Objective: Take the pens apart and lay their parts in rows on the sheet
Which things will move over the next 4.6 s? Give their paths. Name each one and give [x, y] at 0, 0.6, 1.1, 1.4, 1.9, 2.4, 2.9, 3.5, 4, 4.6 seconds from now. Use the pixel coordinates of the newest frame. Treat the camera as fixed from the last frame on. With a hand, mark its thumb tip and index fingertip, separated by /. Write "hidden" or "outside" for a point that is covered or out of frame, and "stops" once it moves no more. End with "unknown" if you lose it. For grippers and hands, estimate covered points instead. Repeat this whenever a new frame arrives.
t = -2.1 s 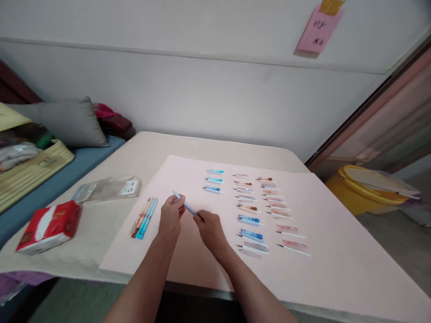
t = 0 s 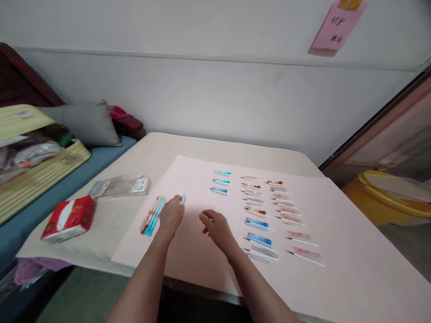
blue pen: [182, 201] [165, 218] [173, 206] [188, 207] [194, 207] [181, 204] [161, 216] stops
left hand: [183, 204]/[184, 202] [197, 217]/[196, 213] [174, 209]/[173, 211] [189, 200]/[185, 203] [195, 201]/[193, 204] [179, 208]/[180, 209] [193, 215]/[192, 212] [184, 213]/[179, 209] [199, 212]/[196, 209] [203, 203]/[204, 203]
right hand: [201, 215]/[199, 215] [209, 211]/[207, 211] [209, 213]/[206, 215] [206, 217]/[201, 216] [195, 230]/[191, 216] [199, 226]/[196, 216] [203, 218]/[200, 215] [205, 217]/[201, 216] [211, 214]/[207, 215] [229, 197]/[228, 193]

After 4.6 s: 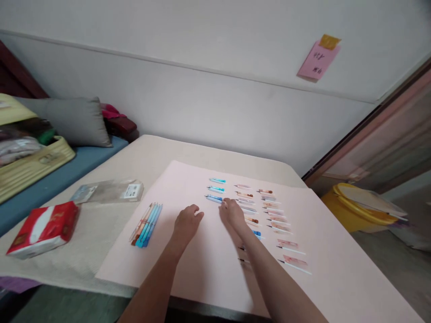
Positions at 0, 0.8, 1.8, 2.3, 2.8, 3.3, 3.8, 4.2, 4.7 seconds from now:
blue pen barrel: [216, 198] [214, 230] [215, 230] [215, 229] [216, 230] [217, 228] [217, 228] [217, 228] hidden
pale blue pen tip section: hidden [209, 227] [210, 229] [206, 224] [194, 214] [188, 212] [191, 213] [193, 212] [207, 219]
white pen refill: [214, 201] [211, 229] [214, 230] [214, 232] [215, 233] [213, 224] [209, 228] [210, 227] [217, 231]
left hand: [201, 211]/[201, 212] [201, 215]/[199, 214] [199, 214]/[196, 213] [210, 225]/[208, 222] [192, 210]/[191, 209] [187, 209]/[186, 208] [189, 208]/[189, 208] [194, 208]/[193, 209] [210, 216]/[210, 219]
right hand: [225, 205]/[223, 201] [219, 238]/[218, 231] [217, 242]/[211, 237] [216, 234]/[215, 235] [226, 245]/[221, 242] [224, 236]/[219, 236] [222, 240]/[217, 239] [222, 239]/[217, 239] [221, 235]/[217, 235]

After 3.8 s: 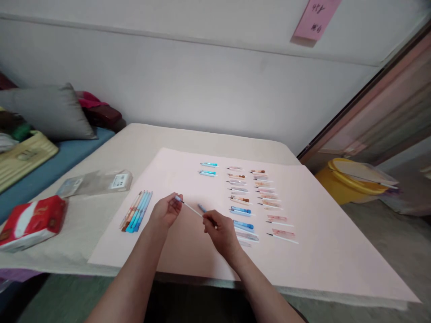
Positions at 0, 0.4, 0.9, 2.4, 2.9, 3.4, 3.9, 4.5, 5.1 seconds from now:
pale blue pen tip section: [178, 198] [180, 197] [193, 202] [175, 197] [173, 196] [178, 195] [185, 198] stops
white pen refill: [193, 210] [194, 209] [202, 212] [190, 203] [187, 202] hidden hidden hidden hidden
left hand: [176, 194]/[176, 193] [181, 192]/[179, 194] [196, 199]/[196, 202] [176, 194]/[175, 194] [176, 193]/[175, 194] [183, 193]/[181, 196] [190, 195]/[188, 198] [190, 196]/[191, 195] [190, 196]/[189, 194]
right hand: [207, 221]/[203, 220] [207, 220]/[203, 219] [207, 216]/[203, 216] [210, 215]/[211, 213] [204, 213]/[202, 213] [204, 214]/[202, 216] [205, 213]/[202, 216] [203, 216]/[201, 224] [200, 217]/[199, 225]

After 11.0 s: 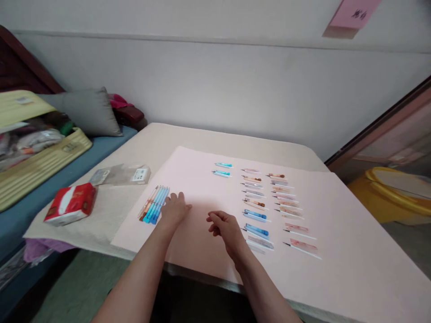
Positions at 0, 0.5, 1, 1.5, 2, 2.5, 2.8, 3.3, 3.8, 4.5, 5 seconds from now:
turquoise pen barrel: [223, 173] [223, 173] [223, 173] [219, 173] [220, 198] [221, 211] stops
pale turquoise pen tip section: hidden hidden hidden hidden [219, 198] [217, 212] [218, 209] [213, 217] stops
white pen refill: [222, 175] [222, 175] [222, 175] [218, 175] [218, 197] [230, 202] [237, 205] stops
left hand: [190, 205]/[183, 199] [204, 196]/[204, 194] [201, 187]/[203, 190] [195, 184]/[198, 187] [196, 182]/[199, 186] [201, 188]/[203, 192] [205, 192]/[206, 195] [206, 198]/[206, 200] [210, 202]/[212, 201] [214, 200]/[216, 198] [209, 199]/[211, 199]
right hand: [211, 214]/[208, 216] [210, 216]/[207, 216] [225, 194]/[223, 196] [224, 177]/[223, 175] [223, 202]/[224, 199] [229, 217]/[228, 216] [228, 215]/[226, 212] [230, 214]/[227, 214] stops

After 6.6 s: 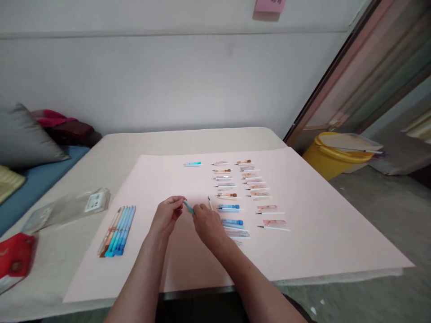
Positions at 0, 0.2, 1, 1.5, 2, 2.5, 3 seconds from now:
turquoise pen barrel: [189, 208] [190, 207] [209, 195] [193, 214] stops
pale turquoise pen tip section: hidden hidden hidden [177, 210] [180, 211] [175, 205] [169, 203]
left hand: [185, 200]/[184, 198] [185, 199]/[187, 198] [186, 216]/[188, 215] [177, 216]/[177, 208] [177, 218]/[178, 214] [174, 202]/[173, 202] [168, 200]/[168, 199]
right hand: [197, 213]/[195, 213] [198, 214]/[196, 212] [214, 204]/[212, 205] [202, 219]/[197, 220] [197, 217]/[197, 217] [211, 212]/[209, 213] [210, 212]/[209, 212]

